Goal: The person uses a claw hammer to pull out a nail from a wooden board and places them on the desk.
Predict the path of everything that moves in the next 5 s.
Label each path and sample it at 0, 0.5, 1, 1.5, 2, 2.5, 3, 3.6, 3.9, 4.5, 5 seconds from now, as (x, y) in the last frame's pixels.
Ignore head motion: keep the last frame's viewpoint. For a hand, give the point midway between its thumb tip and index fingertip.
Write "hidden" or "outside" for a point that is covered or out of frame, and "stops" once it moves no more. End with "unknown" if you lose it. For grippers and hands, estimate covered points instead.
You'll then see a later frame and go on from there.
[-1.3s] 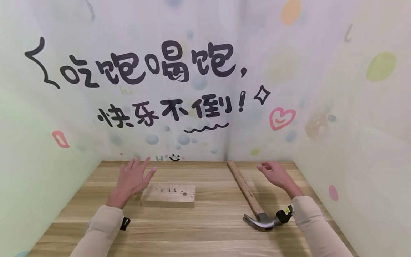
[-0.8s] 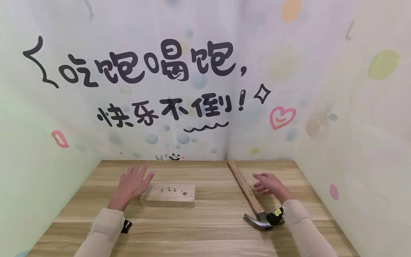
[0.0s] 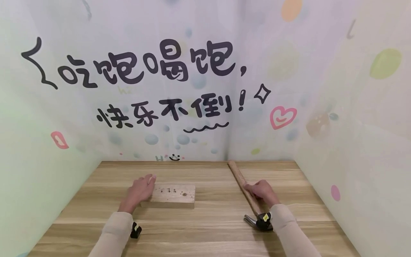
claw hammer with wooden handle: (250, 196) (250, 196) (253, 193) (260, 190) (265, 188) (268, 185) (258, 181) (243, 182) (235, 183) (214, 182) (208, 179)
wooden board: (169, 195) (169, 195) (169, 195) (171, 194) (175, 195) (180, 197) (188, 200) (198, 206) (203, 210) (208, 214) (209, 213)
small metal nail: (175, 191) (175, 191) (175, 191) (177, 191) (179, 192) (183, 193) (189, 195) (199, 202) (204, 205) (209, 209) (210, 210)
small metal nail: (169, 190) (169, 190) (169, 190) (170, 190) (173, 191) (178, 191) (186, 192) (196, 198) (201, 200) (206, 204) (207, 204)
left hand: (153, 175) (153, 178) (150, 183) (154, 180) (158, 180) (165, 177) (176, 177) (191, 179) (198, 180) (205, 184) (205, 181)
right hand: (248, 189) (247, 189) (250, 188) (250, 180) (256, 177) (260, 179) (250, 175) (234, 179) (225, 181) (204, 184) (197, 180)

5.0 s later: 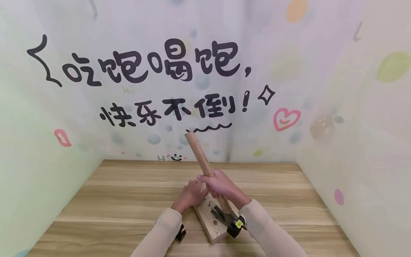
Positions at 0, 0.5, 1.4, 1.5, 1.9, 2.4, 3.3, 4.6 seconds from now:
claw hammer with wooden handle: (211, 180) (207, 179) (209, 179) (209, 179) (211, 179) (212, 179) (236, 185) (242, 175)
small metal nail: (212, 211) hidden hidden hidden hidden hidden (216, 203) (219, 192)
right hand: (200, 181) (193, 180) (195, 178) (196, 178) (198, 179) (200, 178) (225, 183) (232, 170)

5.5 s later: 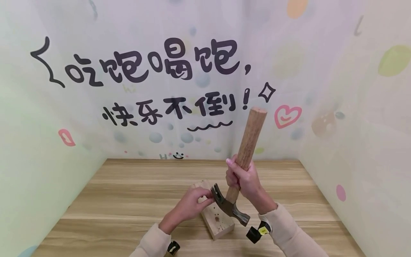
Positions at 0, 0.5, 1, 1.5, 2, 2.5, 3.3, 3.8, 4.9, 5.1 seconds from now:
claw hammer with wooden handle: (241, 170) (239, 172) (238, 176) (235, 178) (234, 180) (232, 180) (230, 182) (232, 181) (216, 177) (213, 176)
small metal nail: (215, 192) (213, 195) (202, 189) (183, 192) hidden hidden hidden hidden hidden hidden
left hand: (215, 200) (213, 198) (204, 192) (184, 196) (174, 203) (172, 203) (173, 203) (186, 190) (200, 182) (200, 182)
right hand: (230, 166) (228, 168) (228, 171) (224, 174) (223, 176) (222, 178) (220, 180) (221, 180) (205, 178) (202, 177)

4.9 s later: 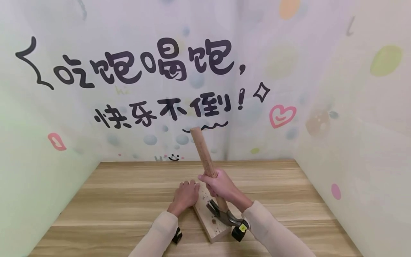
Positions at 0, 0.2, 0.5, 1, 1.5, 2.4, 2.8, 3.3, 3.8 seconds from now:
claw hammer with wooden handle: (212, 178) (209, 178) (206, 176) (203, 171) (204, 171) (207, 173) (208, 173) (221, 180) (223, 182)
right hand: (201, 181) (198, 179) (195, 176) (192, 172) (193, 172) (195, 173) (196, 173) (209, 181) (210, 183)

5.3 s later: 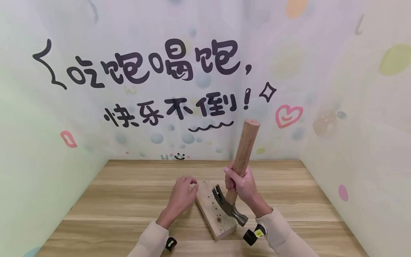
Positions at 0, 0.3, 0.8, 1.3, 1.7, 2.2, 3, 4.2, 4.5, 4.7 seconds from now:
claw hammer with wooden handle: (237, 175) (239, 174) (239, 173) (238, 175) (236, 177) (234, 179) (230, 180) stops
small metal nail: (216, 191) (216, 191) (214, 193) (213, 197) (212, 197) (209, 197) (190, 193) hidden hidden hidden
left hand: (197, 184) (203, 191) (215, 201) (214, 203) (213, 202) (210, 199) (191, 196) (171, 202) stops
right hand: (226, 173) (229, 173) (228, 174) (227, 175) (225, 177) (222, 179) (218, 180) stops

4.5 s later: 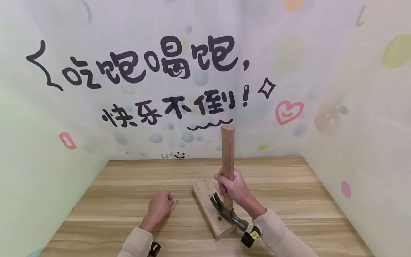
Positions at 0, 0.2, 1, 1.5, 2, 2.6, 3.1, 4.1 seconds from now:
claw hammer with wooden handle: (228, 179) (228, 179) (228, 179) (226, 179) (221, 176) (212, 172) (205, 168) (203, 166)
left hand: (171, 202) (171, 203) (172, 201) (189, 185) (200, 181) stops
right hand: (217, 180) (217, 180) (217, 181) (215, 181) (210, 180) (202, 173) (195, 170) (193, 168)

